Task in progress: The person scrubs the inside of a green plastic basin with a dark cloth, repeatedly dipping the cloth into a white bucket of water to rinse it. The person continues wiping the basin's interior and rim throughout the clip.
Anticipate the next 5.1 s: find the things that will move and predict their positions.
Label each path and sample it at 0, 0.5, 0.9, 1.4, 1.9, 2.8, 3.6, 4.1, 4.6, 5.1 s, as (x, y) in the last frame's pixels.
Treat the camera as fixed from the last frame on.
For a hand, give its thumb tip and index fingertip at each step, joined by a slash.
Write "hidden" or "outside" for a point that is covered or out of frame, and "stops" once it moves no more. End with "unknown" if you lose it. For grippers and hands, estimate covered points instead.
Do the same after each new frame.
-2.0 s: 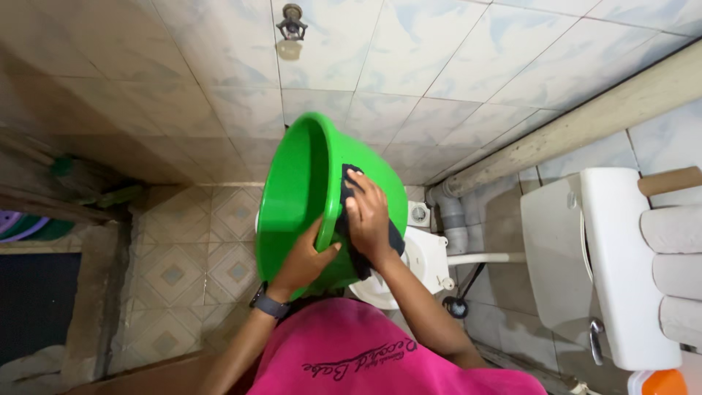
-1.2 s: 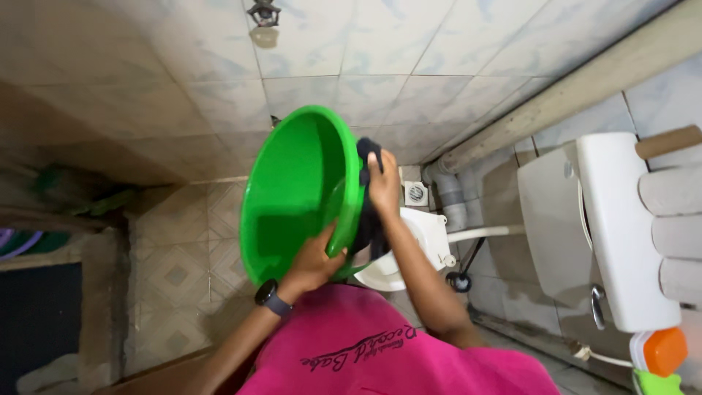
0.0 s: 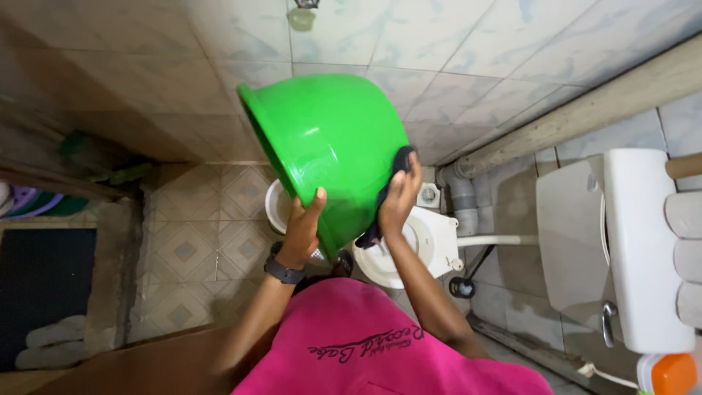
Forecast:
green plastic basin: (329, 159) (318, 167) (323, 190) (332, 203) (336, 201) (342, 199) (336, 196) (351, 189) (326, 170) (319, 165)
dark cloth: (386, 197) (385, 187) (376, 183) (387, 195) (377, 206) (395, 188) (402, 214) (418, 163) (371, 204) (343, 201)
left hand: (318, 194)/(323, 177) (339, 228)/(341, 212) (332, 234)/(337, 218) (331, 246)/(335, 228) (350, 256)/(356, 240) (364, 264)/(371, 243) (360, 267)/(370, 242) (362, 277)/(369, 254) (297, 123)/(329, 121) (311, 144)/(329, 140)
right hand: (400, 172)/(406, 154) (397, 138)/(393, 125) (369, 132)/(365, 126) (387, 161)/(388, 157) (357, 151)/(361, 143) (375, 136)/(378, 135) (389, 154)/(393, 147) (390, 104)/(386, 102) (354, 204)/(357, 192) (335, 181)/(338, 167)

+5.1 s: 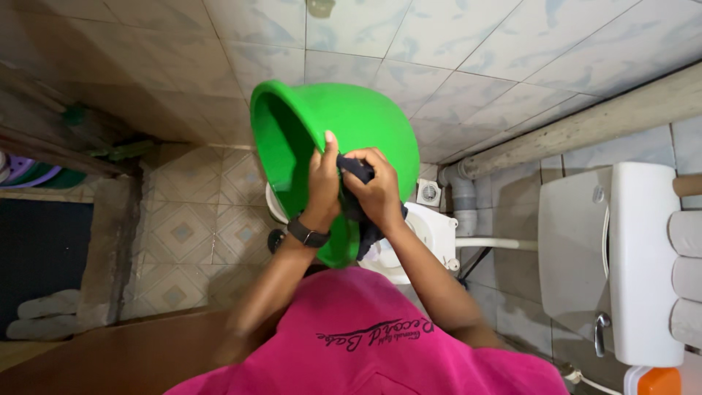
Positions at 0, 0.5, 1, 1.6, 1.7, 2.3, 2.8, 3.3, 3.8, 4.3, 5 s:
green plastic basin: (333, 159) (328, 162) (334, 176) (324, 173) (323, 173) (327, 180) (298, 165) (312, 171) (317, 172) (312, 179) (306, 179)
dark cloth: (355, 197) (351, 225) (370, 189) (347, 242) (350, 229) (376, 210) (340, 221) (329, 226) (336, 228) (363, 179) (360, 220)
left hand: (329, 137)/(346, 134) (304, 147)/(337, 141) (339, 199)/(351, 204) (319, 184)/(329, 203) (330, 208)/(340, 193) (340, 206)/(339, 173) (279, 145)/(310, 136) (268, 158)/(308, 150) (292, 183)/(334, 177) (306, 190)/(331, 180) (291, 182)/(334, 176)
right hand: (349, 176)/(353, 163) (346, 228)/(350, 211) (333, 120)/(335, 107) (343, 242)/(346, 225) (346, 216)/(350, 200) (354, 173)/(356, 160) (335, 222)/(335, 203) (321, 224)/(318, 208) (327, 204)/(327, 190) (367, 121)/(357, 107) (354, 182)/(350, 173)

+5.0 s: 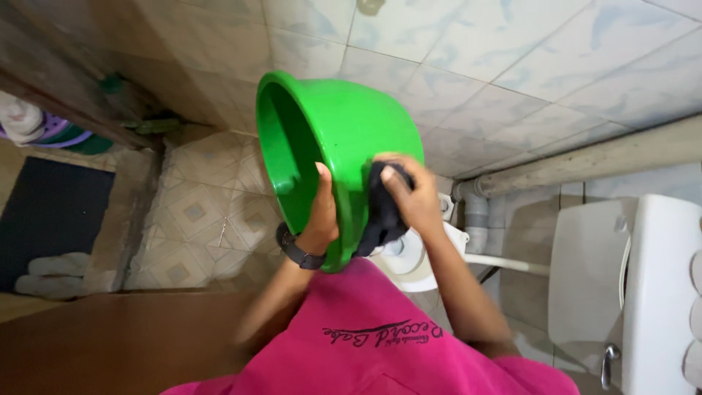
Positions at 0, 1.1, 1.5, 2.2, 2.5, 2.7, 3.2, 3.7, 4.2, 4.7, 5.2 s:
green plastic basin: (336, 162) (327, 162) (345, 173) (337, 130) (347, 145) (356, 159) (345, 137) (345, 167) (320, 167) (342, 153) (341, 144)
dark cloth: (384, 208) (370, 211) (396, 173) (348, 215) (360, 201) (358, 210) (346, 218) (388, 167) (364, 218) (356, 204) (350, 226)
left hand: (320, 163)/(363, 164) (338, 180)/(357, 173) (393, 219)/(385, 186) (309, 122)/(307, 102) (321, 145)/(335, 116) (314, 144)/(331, 121) (309, 136)/(328, 113) (380, 214)/(357, 174) (303, 114)/(325, 110) (314, 141)/(338, 131) (311, 138)/(339, 129)
right hand: (384, 170)/(380, 162) (354, 172)/(357, 163) (347, 85)/(356, 83) (343, 209)/(347, 198) (351, 149)/(354, 139) (346, 166)/(351, 157) (343, 205)/(340, 191) (366, 94)/(367, 91) (353, 198)/(352, 190) (340, 162)/(344, 154) (347, 220)/(344, 206)

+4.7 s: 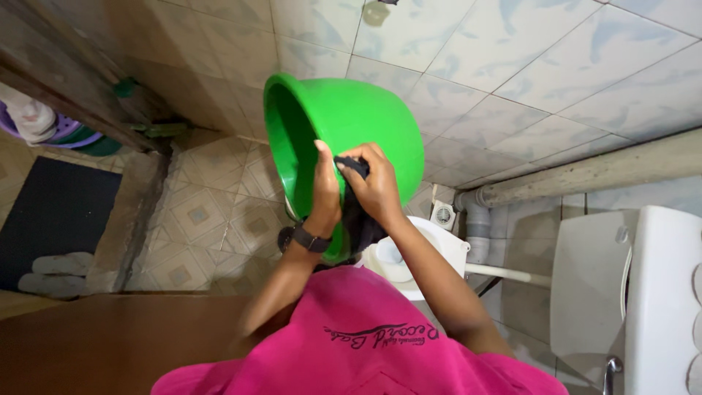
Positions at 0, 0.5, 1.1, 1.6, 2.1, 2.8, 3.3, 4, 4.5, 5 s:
green plastic basin: (343, 159) (343, 150) (356, 174) (333, 170) (291, 167) (209, 163) (219, 168) (206, 253) (212, 263) hidden
dark cloth: (356, 208) (350, 229) (383, 191) (399, 165) (396, 156) (352, 145) (344, 143) (315, 201) (312, 192) (312, 192)
left hand: (316, 146)/(340, 138) (313, 144)/(341, 136) (369, 188)/(367, 181) (334, 168)/(338, 157) (282, 157)/(282, 148) (200, 150)/(200, 147) (149, 166)/(191, 156) (222, 233)/(221, 228) (232, 239)/(227, 235) unknown
right hand: (342, 167)/(345, 159) (347, 224)/(344, 210) (351, 112)/(354, 107) (432, 102)/(410, 99) (433, 100)/(407, 99) (396, 88)/(370, 92) (361, 140)/(366, 147) (332, 196)/(335, 192) (343, 213)/(344, 212) (334, 208)/(336, 207)

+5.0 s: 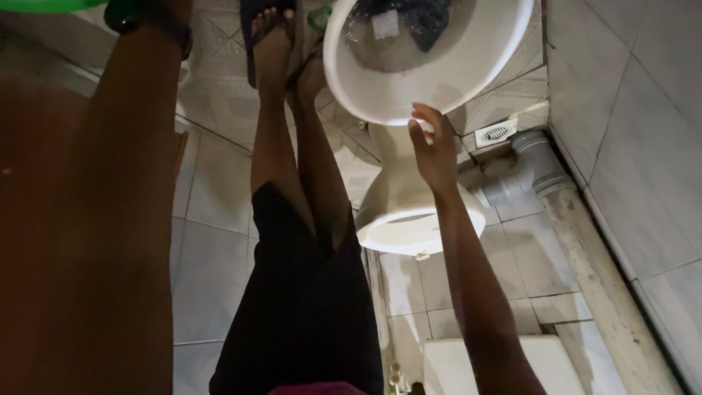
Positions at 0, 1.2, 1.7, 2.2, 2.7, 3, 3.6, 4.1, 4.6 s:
dark cloth: (411, 20) (423, 50) (381, 25) (392, 16) (425, 6) (396, 20) (416, 41) (492, 114) (486, 125)
right hand: (412, 123)/(416, 106) (447, 61)/(444, 75) (400, 33)/(400, 15) (409, 18)/(402, 17) (450, 47)/(458, 38) (418, 53)/(440, 20) (432, 113)/(435, 99) (529, 75)/(500, 70) (490, 92)/(485, 81)

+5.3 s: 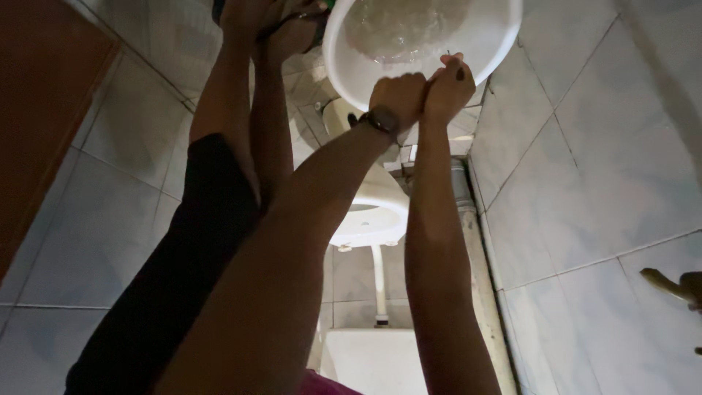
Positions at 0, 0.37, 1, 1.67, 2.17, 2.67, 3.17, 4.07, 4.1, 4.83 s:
dark cloth: (430, 88) (433, 83) (388, 66) (432, 171) (384, 182) (406, 207) (371, 275) outside outside outside
left hand: (425, 97)/(415, 94) (426, 88)/(419, 88) (369, 76)/(365, 51) (323, 46)/(312, 25) outside unknown
right hand: (458, 55)/(440, 61) (474, 57)/(449, 69) (424, 58)/(425, 42) (461, 161)/(440, 135) (402, 172)/(389, 152) (423, 209)/(414, 195) (391, 294)/(396, 285) outside outside outside

